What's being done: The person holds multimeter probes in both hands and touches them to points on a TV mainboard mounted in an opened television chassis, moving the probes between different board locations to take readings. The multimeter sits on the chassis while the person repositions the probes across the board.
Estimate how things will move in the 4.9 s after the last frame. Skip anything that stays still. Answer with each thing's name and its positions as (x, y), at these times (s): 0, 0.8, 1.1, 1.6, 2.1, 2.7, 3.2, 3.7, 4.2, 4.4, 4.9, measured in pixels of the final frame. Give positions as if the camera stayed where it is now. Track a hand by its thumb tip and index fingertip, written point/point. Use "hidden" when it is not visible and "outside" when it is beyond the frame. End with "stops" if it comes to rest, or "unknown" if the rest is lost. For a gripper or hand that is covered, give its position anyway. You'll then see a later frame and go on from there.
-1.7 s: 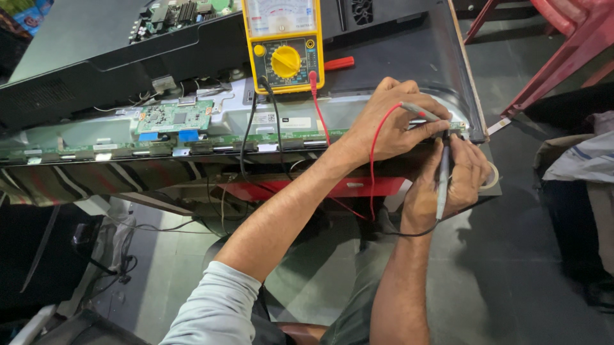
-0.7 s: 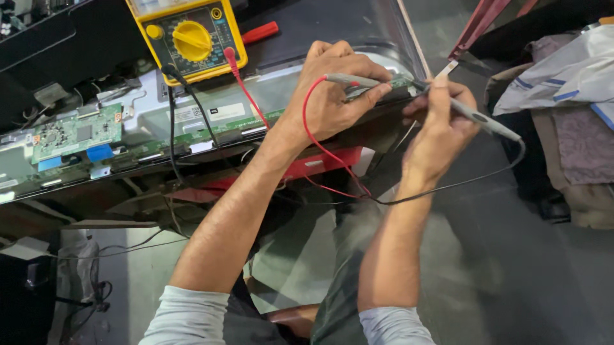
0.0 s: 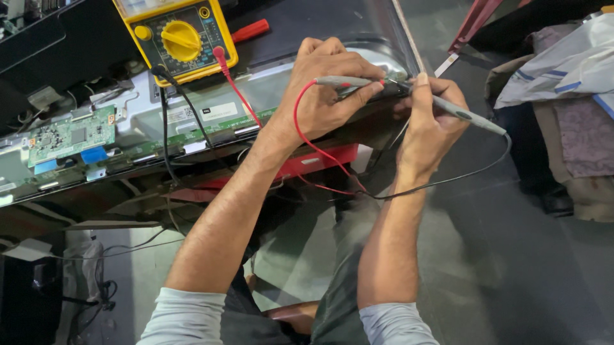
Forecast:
grey multimeter probe with red tip and red lead: (348, 82) (350, 82) (353, 82) (363, 80) (363, 79) (363, 78) (362, 77) (364, 77) (347, 79) stops
grey multimeter probe with black tip and black lead: (453, 109) (447, 108) (450, 109) (454, 105) (455, 105) (454, 105) (454, 106) (454, 107) (451, 122) (447, 125) (436, 125)
right hand: (424, 77)/(416, 85) (418, 77)/(412, 86) (419, 77)/(414, 87) (426, 76)/(424, 86) (424, 75)/(420, 82) (424, 73)/(418, 81) (425, 74)/(418, 81) (425, 76)/(419, 83) (427, 85)/(419, 93) (426, 85)/(416, 93) (415, 89)/(409, 96)

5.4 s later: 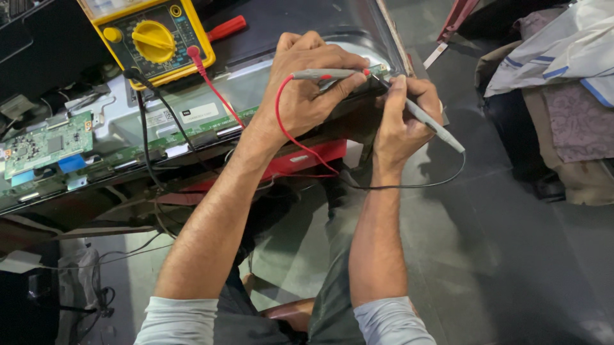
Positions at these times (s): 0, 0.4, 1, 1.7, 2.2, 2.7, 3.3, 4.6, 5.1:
grey multimeter probe with red tip and red lead: (329, 74) (331, 73) (333, 73) (336, 73) (338, 72) (345, 69) (336, 70) (339, 72) (342, 70)
grey multimeter probe with black tip and black lead: (422, 116) (422, 115) (422, 116) (425, 116) (427, 115) (434, 110) (426, 117) (426, 117) (431, 116)
right hand: (401, 79)/(396, 86) (401, 78)/(397, 87) (399, 78)/(397, 87) (402, 79)/(400, 86) (404, 78)/(401, 86) (411, 72)/(409, 82) (406, 80)/(401, 86) (403, 77)/(400, 84) (409, 74)/(406, 84)

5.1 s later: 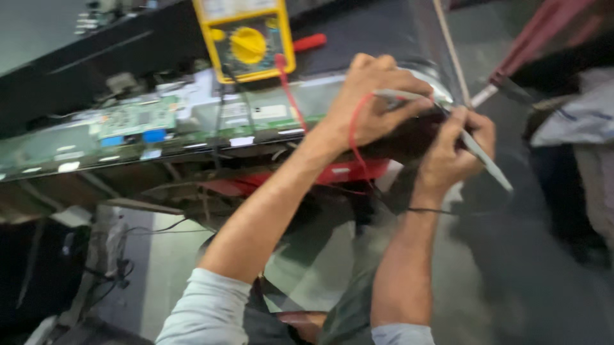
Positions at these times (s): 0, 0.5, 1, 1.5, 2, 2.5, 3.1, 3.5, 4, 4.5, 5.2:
grey multimeter probe with red tip and red lead: (401, 95) (408, 93) (408, 92) (403, 93) (400, 95) (393, 89) (369, 122) (259, 197) (46, 243) outside outside
grey multimeter probe with black tip and black lead: (478, 151) (482, 147) (481, 146) (478, 148) (474, 149) (479, 160) (478, 160) (480, 165) (384, 155) (49, 203) outside
left hand: (428, 108)/(426, 96) (433, 109)/(431, 94) (433, 109)/(430, 94) (430, 109)/(428, 95) (427, 107)/(426, 95) (423, 103)/(419, 93) (400, 126)/(401, 109) (294, 180)/(288, 165) (46, 219)/(31, 205) outside outside
right hand: (461, 109)/(456, 118) (467, 108)/(461, 116) (465, 108)/(458, 116) (464, 107)/(458, 117) (460, 111)/(454, 119) (475, 124)/(459, 125) (476, 124)/(462, 125) (479, 130)/(470, 131) (360, 116)/(363, 116) (20, 200)/(8, 189) outside

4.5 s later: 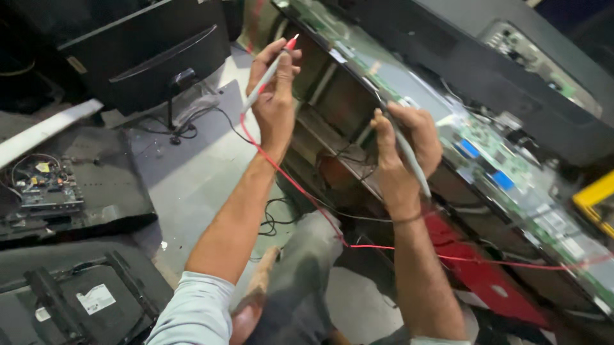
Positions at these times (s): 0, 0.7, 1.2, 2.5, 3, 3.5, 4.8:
grey multimeter probe with red tip and red lead: (269, 75) (264, 14) (265, 16) (262, 19) (267, 22) (266, 22) hidden
grey multimeter probe with black tip and black lead: (404, 147) (350, 44) (353, 24) (339, 23) (332, 26) (331, 27) (304, 25)
left hand: (287, 57)/(285, 42) (279, 2)/outside (282, 2)/(288, 1) (280, 8)/(287, 10) (286, 12)/(290, 11) (284, 11)/(288, 10) unknown
right hand: (384, 120)/(393, 109) (326, 29)/(331, 19) (327, 15)/(332, 8) (315, 13)/(320, 7) (315, 16)/(318, 7) (313, 17)/(315, 8) (290, 19)/(294, 3)

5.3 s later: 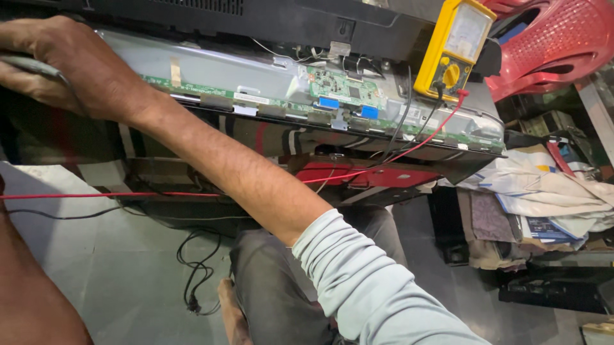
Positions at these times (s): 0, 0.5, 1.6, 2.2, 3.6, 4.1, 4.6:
grey multimeter probe with black tip and black lead: (24, 63) (30, 64) (80, 50) (79, 50) (56, 56) (28, 60) (44, 59)
right hand: outside outside (37, 50)/(25, 35) (36, 51)/(23, 35) (18, 57)/(3, 44) outside (1, 63)/outside

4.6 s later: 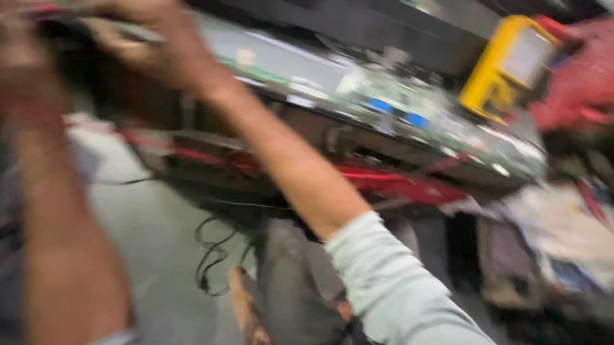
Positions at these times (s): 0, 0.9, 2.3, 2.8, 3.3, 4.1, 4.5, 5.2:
grey multimeter probe with red tip and red lead: (21, 17) (35, 19) (37, 19) (29, 19) (23, 20) (21, 32) (60, 66) (72, 58)
grey multimeter probe with black tip and black lead: (129, 29) (164, 25) (164, 24) (160, 24) (155, 24) (229, 27) (224, 29) (198, 40)
left hand: (31, 6)/(33, 0) outside/(79, 7) outside/(77, 10) outside/(72, 13) outside/(67, 6) outside/(65, 7) (75, 34)/(73, 28) (92, 32)/(88, 24)
right hand: (95, 27)/(83, 11) (130, 19)/(123, 5) (130, 19)/(121, 5) (125, 18)/(118, 5) (123, 20)/(115, 7) (195, 19)/(191, 7) (195, 23)/(191, 7) (168, 34)/(163, 14)

